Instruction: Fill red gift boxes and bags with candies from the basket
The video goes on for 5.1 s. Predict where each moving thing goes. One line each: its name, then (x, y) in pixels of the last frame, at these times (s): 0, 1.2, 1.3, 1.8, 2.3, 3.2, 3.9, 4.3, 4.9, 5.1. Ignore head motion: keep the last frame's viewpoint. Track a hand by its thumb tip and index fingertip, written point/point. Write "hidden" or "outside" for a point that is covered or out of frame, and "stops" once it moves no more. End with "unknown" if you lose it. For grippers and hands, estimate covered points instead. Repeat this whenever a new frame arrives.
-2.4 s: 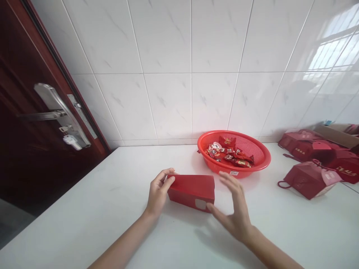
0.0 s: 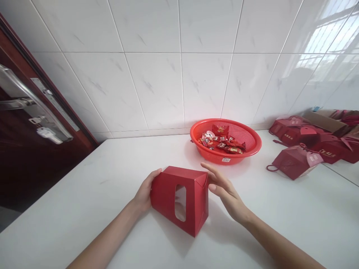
red gift box with window: (179, 199) (181, 200) (181, 200) (183, 200) (179, 182) (184, 183) (186, 185) (190, 183) (199, 196) (198, 198)
left hand: (166, 169)/(169, 177) (167, 169)/(168, 179) (167, 169)/(168, 179) (168, 170)/(171, 179) (161, 163)/(167, 169) (180, 199)/(173, 201) (195, 210)/(194, 216) (193, 207)/(202, 188) (175, 207)/(189, 201) (173, 208)/(186, 208)
right hand: (208, 184)/(200, 165) (207, 181)/(198, 168) (208, 181)/(198, 168) (206, 182)/(199, 173) (207, 183)/(206, 159) (200, 190)/(205, 161) (192, 206)/(198, 173) (210, 189)/(199, 174) (221, 184)/(206, 183) (220, 186)/(204, 186)

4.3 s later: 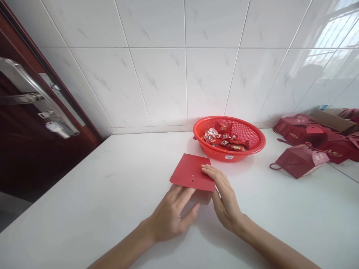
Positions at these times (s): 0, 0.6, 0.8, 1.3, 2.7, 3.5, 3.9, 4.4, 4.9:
red gift box with window: (193, 178) (203, 190) (202, 192) (202, 197) (192, 193) (191, 194) (191, 194) (191, 192) (195, 183)
left hand: (196, 201)/(205, 183) (179, 200)/(193, 195) (177, 200)/(190, 201) (176, 194)/(188, 192) (182, 178)/(181, 165) (167, 178)/(179, 163) (174, 174)/(180, 161) (180, 205)/(167, 160) (193, 200)/(196, 183)
right hand: (213, 185)/(202, 170) (224, 179)/(209, 179) (223, 181)/(208, 181) (222, 184)/(207, 182) (212, 189)/(206, 169) (213, 193)/(214, 190) (213, 195)/(210, 187) (220, 194)/(211, 166) (224, 184)/(217, 160)

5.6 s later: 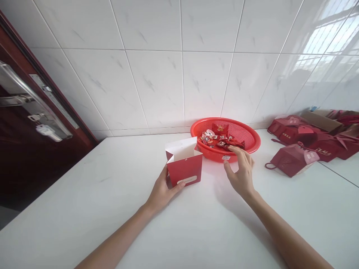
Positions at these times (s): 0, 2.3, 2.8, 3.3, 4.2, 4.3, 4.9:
right hand: (226, 160)/(226, 149) (219, 133)/(220, 133) (214, 155)/(222, 150) (207, 145)/(208, 145) (208, 135)/(210, 135) (207, 136)/(209, 135) (208, 132)/(210, 131)

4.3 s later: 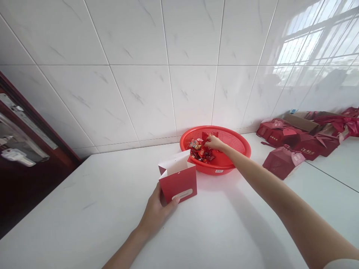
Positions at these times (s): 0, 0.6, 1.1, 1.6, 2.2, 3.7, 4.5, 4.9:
right hand: (201, 145)/(203, 144) (201, 141)/(204, 140) (198, 141)/(200, 143) (200, 157)/(202, 152) (203, 160)/(202, 158) (203, 145)/(205, 144) (202, 145)/(203, 143) (203, 148)/(205, 147)

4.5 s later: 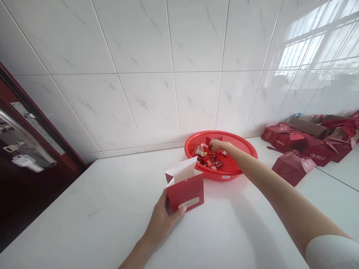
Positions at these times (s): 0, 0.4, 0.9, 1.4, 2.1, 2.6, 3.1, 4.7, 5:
left hand: (186, 203)/(182, 189) (186, 203)/(182, 191) (187, 203)/(182, 191) (187, 203)/(181, 190) (183, 206)/(174, 192) (183, 205)/(177, 191) (184, 206)/(177, 192) (183, 208)/(174, 192) (183, 207)/(174, 190)

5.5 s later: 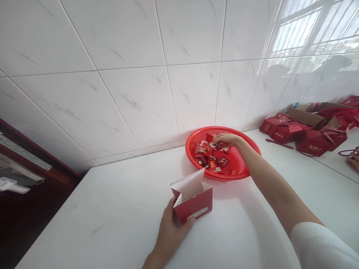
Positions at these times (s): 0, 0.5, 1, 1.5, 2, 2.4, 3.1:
handful of wrapped candies: (221, 146) (219, 149) (217, 151) (214, 140) (219, 178) (221, 229) (222, 209)
left hand: (191, 215)/(181, 198) (191, 215)/(180, 197) (192, 214)/(181, 197) (191, 212)/(179, 192) (177, 228)/(177, 232) (221, 243)/(221, 220) (221, 203)/(217, 198)
right hand: (208, 147)/(214, 142) (207, 149)/(211, 145) (206, 151)/(210, 149) (202, 135)/(208, 137) (208, 167)/(208, 174) (207, 223)/(215, 224) (212, 196)/(217, 200)

